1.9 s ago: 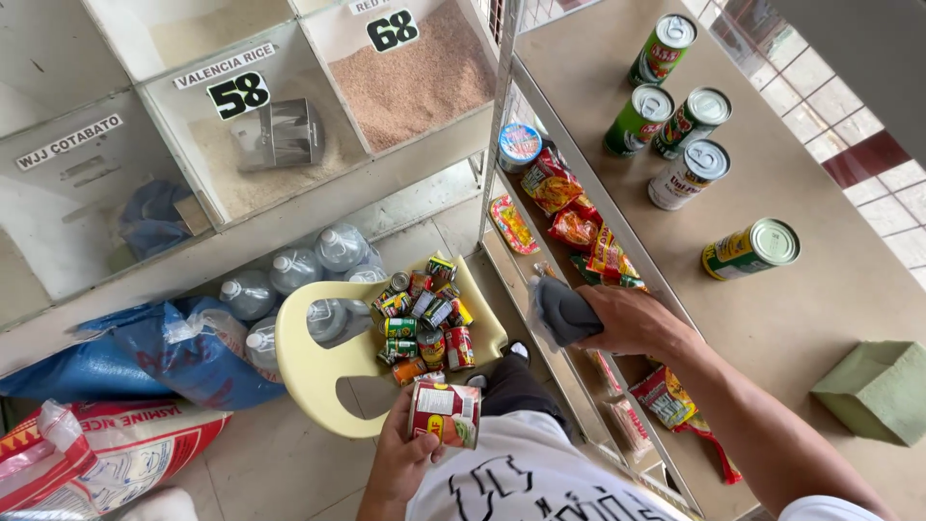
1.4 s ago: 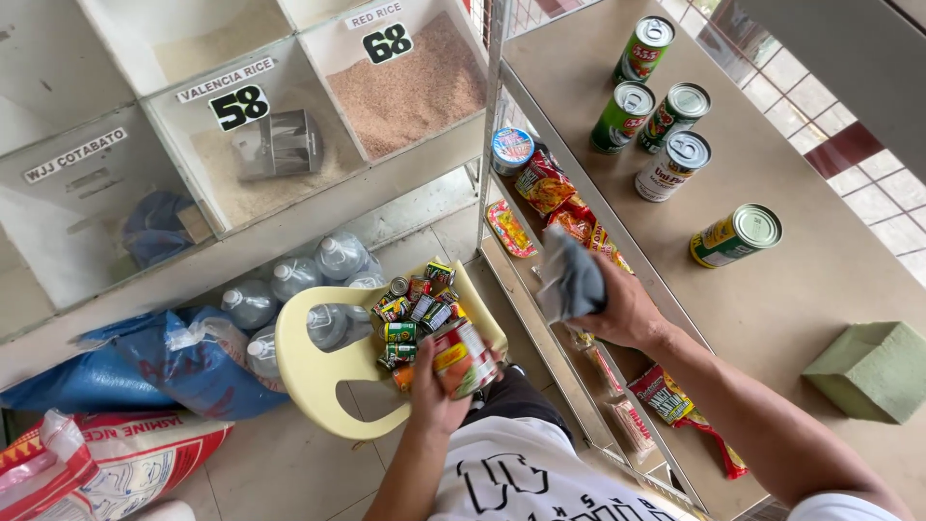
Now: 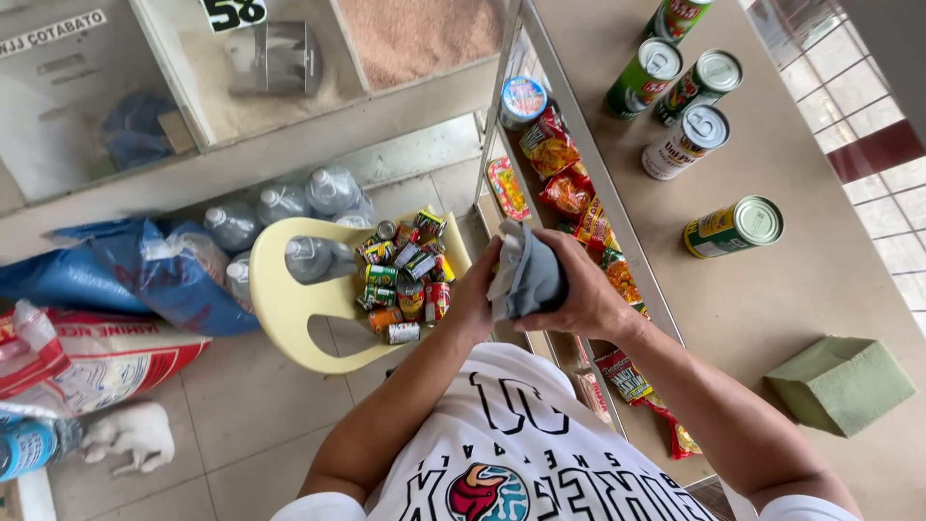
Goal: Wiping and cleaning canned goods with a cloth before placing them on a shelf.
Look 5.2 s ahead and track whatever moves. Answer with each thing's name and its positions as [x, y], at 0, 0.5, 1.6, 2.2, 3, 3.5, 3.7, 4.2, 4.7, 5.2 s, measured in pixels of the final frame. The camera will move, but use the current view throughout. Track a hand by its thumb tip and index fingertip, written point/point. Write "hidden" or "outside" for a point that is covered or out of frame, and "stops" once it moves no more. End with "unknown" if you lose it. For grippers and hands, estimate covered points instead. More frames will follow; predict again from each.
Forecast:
red beef loaf can: hidden [510, 294] [510, 288] [499, 288] [485, 301] [485, 295] [478, 317] [490, 283] [498, 285] [506, 286]
gray-blue cloth: [525, 272] [551, 239] [562, 221] [569, 210] [519, 247] [531, 238] [517, 275] [543, 235] [519, 276] [550, 223]
left hand: [494, 235]/[521, 251] [483, 249]/[518, 266] [477, 249]/[508, 258] [468, 253]/[503, 264] [475, 256]/[492, 262] [474, 247]/[499, 259] [486, 274]/[494, 262] [474, 240]/[500, 243] [481, 260]/[505, 253] [488, 253]/[505, 253]
right hand: [514, 331]/[526, 236] [516, 266]/[541, 237] [536, 255]/[553, 213] [532, 246]/[546, 226] [506, 291]/[515, 241] [507, 282]/[522, 237] [503, 320]/[515, 254] [505, 291]/[541, 210] [503, 311]/[518, 231] [510, 268]/[536, 222]

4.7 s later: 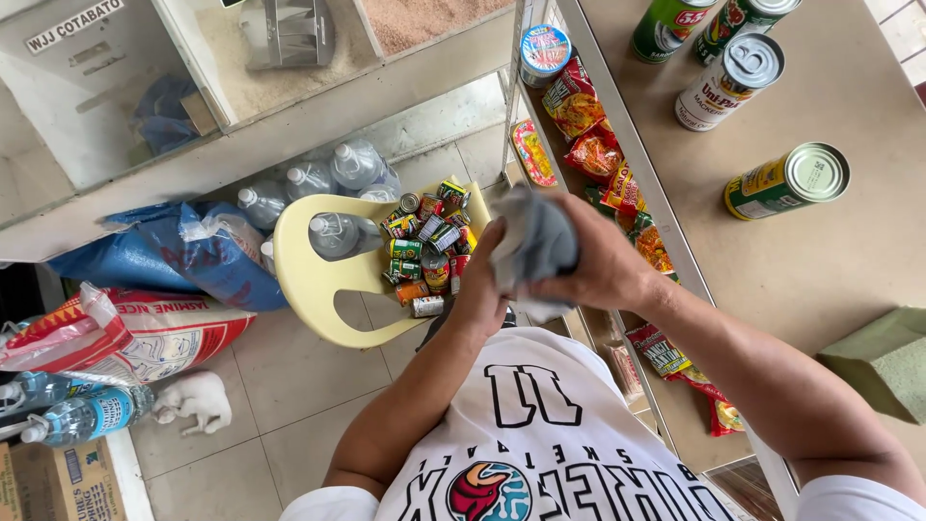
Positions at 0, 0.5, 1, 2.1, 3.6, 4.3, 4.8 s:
red beef loaf can: [514, 258] [523, 259] [532, 270] [521, 259] [471, 273] [514, 217] [510, 237]
gray-blue cloth: [532, 249] [565, 189] [578, 188] [564, 202] [510, 267] [574, 186] [565, 178]
left hand: [494, 233]/[521, 223] [502, 224]/[521, 223] [510, 232]/[526, 227] [496, 217]/[522, 208] [477, 298]/[495, 209] [520, 163]/[532, 182] [499, 173]/[534, 201]
right hand: [516, 287]/[530, 200] [523, 240]/[550, 189] [528, 242]/[555, 189] [529, 252]/[554, 197] [509, 298]/[506, 228] [520, 239]/[570, 157] [522, 218]/[561, 162]

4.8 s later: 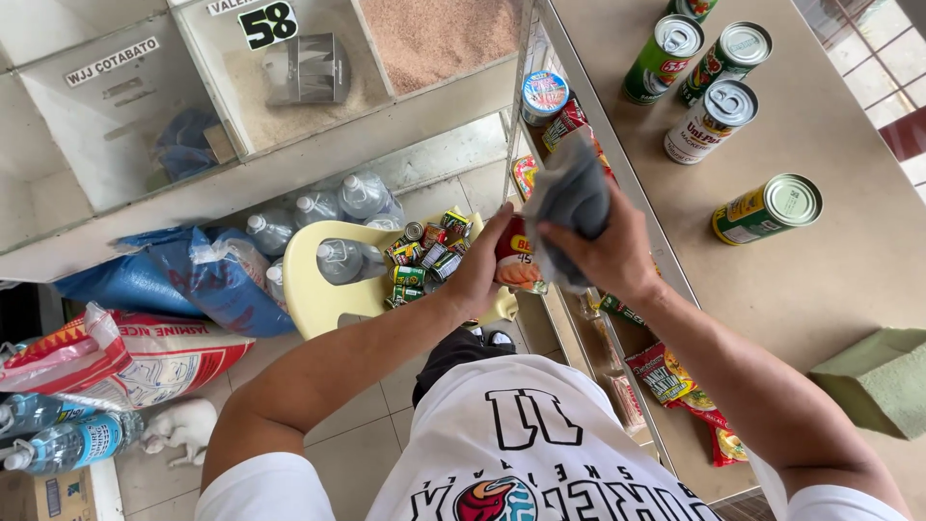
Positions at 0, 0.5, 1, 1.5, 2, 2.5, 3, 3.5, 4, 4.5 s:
red beef loaf can: [517, 255] [510, 256] [505, 258] [507, 253] [508, 253] [510, 253] [523, 256] [511, 253] [536, 263] [522, 252]
gray-blue cloth: [569, 203] [545, 225] [549, 236] [573, 212] [541, 255] [561, 228] [581, 211] [549, 243] [600, 192] [561, 229]
left hand: [508, 195]/[540, 222] [499, 204]/[530, 220] [503, 207]/[523, 219] [497, 206]/[520, 220] [509, 202]/[535, 225] [507, 201]/[537, 229] [506, 206]/[535, 233] [507, 206]/[540, 229] [519, 212]/[542, 238] [517, 203]/[538, 225]
right hand: [528, 237]/[565, 188] [512, 275]/[545, 192] [519, 278]/[542, 202] [530, 245]/[561, 197] [514, 289]/[539, 210] [526, 258]/[560, 189] [529, 246]/[560, 193] [528, 285]/[544, 202] [550, 235]/[571, 197] [537, 288]/[553, 195]

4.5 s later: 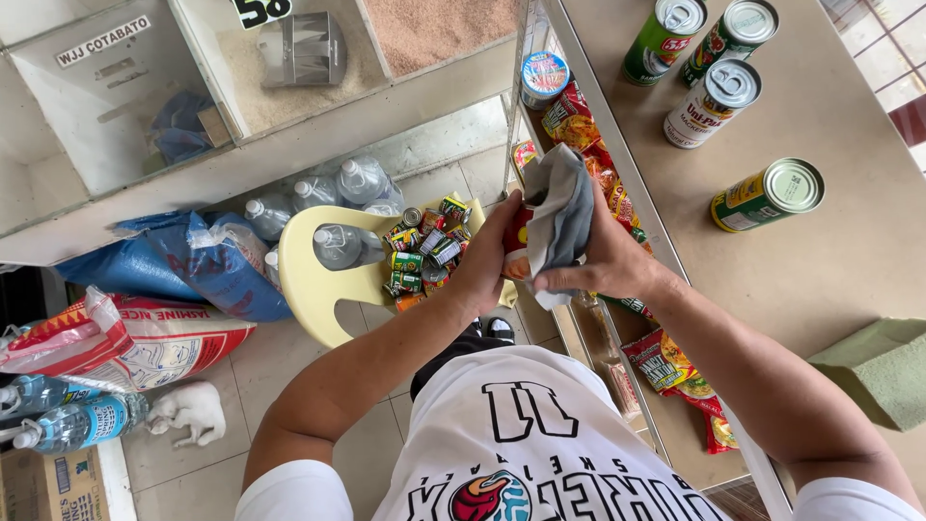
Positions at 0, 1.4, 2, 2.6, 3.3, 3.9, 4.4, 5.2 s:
red beef loaf can: [519, 243] [517, 249] [503, 244] [514, 248] [521, 245] [511, 236] [502, 253] [495, 257]
gray-blue cloth: [558, 220] [574, 204] [544, 235] [578, 193] [589, 192] [549, 236] [541, 249] [521, 257]
left hand: [514, 193]/[536, 215] [502, 200]/[531, 222] [495, 195]/[525, 215] [500, 202]/[526, 219] [494, 202]/[524, 213] [498, 204]/[521, 211] [478, 224]/[510, 225] [484, 227]/[501, 232]
right hand: [534, 280]/[551, 185] [529, 239]/[555, 189] [512, 268]/[552, 173] [527, 231]/[567, 172] [540, 229]/[569, 187] [526, 292]/[538, 199] [517, 303]/[531, 200] [499, 307]/[510, 219]

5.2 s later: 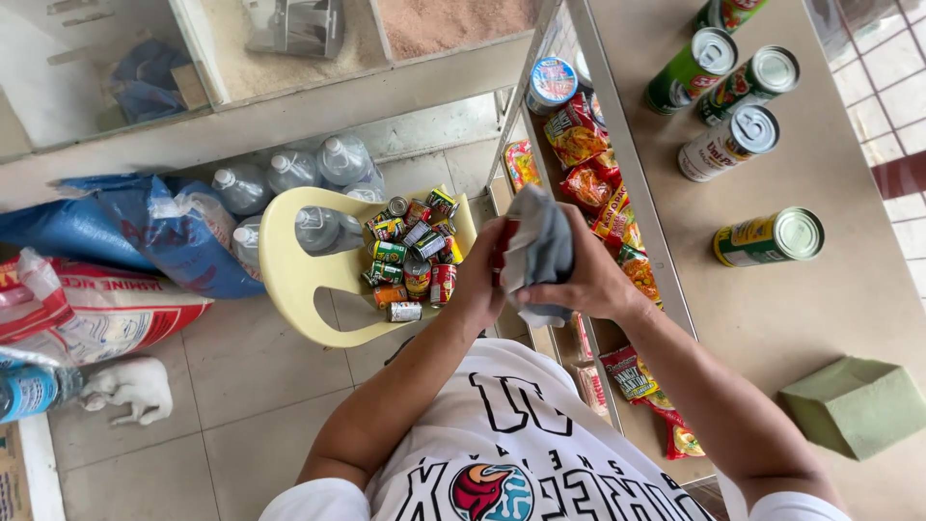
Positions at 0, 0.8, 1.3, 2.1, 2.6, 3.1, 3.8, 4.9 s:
red beef loaf can: [503, 249] [473, 312] [546, 221] [525, 262] [520, 261] [522, 263] [519, 250] [516, 251]
gray-blue cloth: [537, 252] [539, 249] [587, 214] [593, 206] [563, 239] [573, 226] [553, 249] [585, 214]
left hand: [496, 217]/[512, 223] [468, 284]/[471, 265] [553, 202]/[555, 198] [501, 228]/[521, 223] [504, 227]/[524, 224] [505, 230]/[520, 226] [509, 222]/[521, 218] [491, 226]/[516, 226]
right hand: [510, 300]/[529, 212] [520, 288]/[536, 237] [540, 268]/[587, 181] [550, 245]/[585, 197] [530, 297]/[559, 193] [535, 269]/[562, 204] [526, 294]/[552, 202] [554, 264]/[569, 207]

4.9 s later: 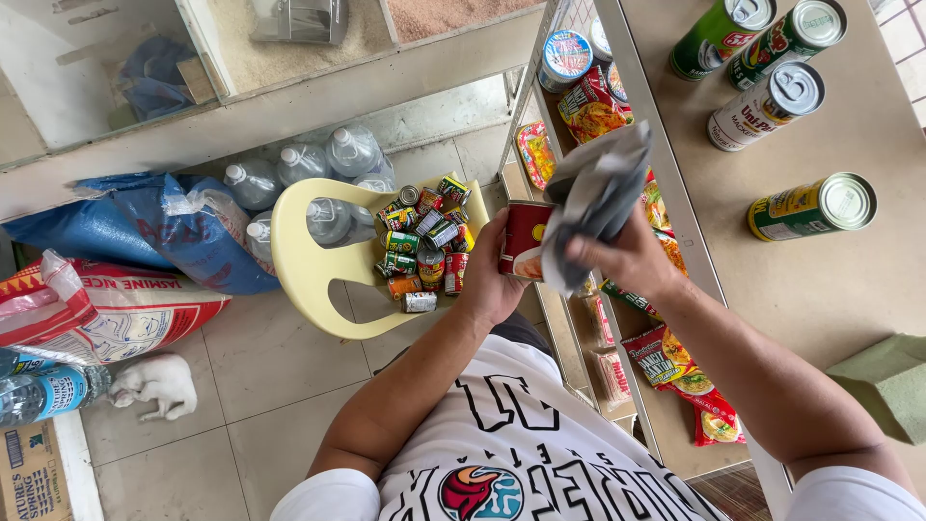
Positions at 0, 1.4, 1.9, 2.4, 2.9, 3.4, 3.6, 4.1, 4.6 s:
red beef loaf can: [525, 240] [533, 241] [540, 239] [536, 238] [544, 234] [535, 222] [543, 239] [527, 225] [524, 224]
gray-blue cloth: [595, 200] [584, 216] [592, 200] [574, 227] [601, 191] [572, 221] [603, 195] [570, 242] [573, 253]
left hand: [499, 215]/[525, 215] [510, 213]/[532, 212] [518, 209]/[534, 208] [517, 208]/[532, 207] [522, 207]/[536, 203] [552, 225]/[538, 191] [564, 249]/[556, 201] [557, 258]/[530, 183] [557, 258]/[525, 185]
right hand: [564, 252]/[578, 193] [543, 256]/[564, 216] [565, 245]/[577, 199] [544, 278]/[565, 202] [557, 231]/[585, 195] [535, 274]/[567, 183] [564, 228]/[589, 190] [554, 289]/[550, 217] [550, 295]/[543, 219]

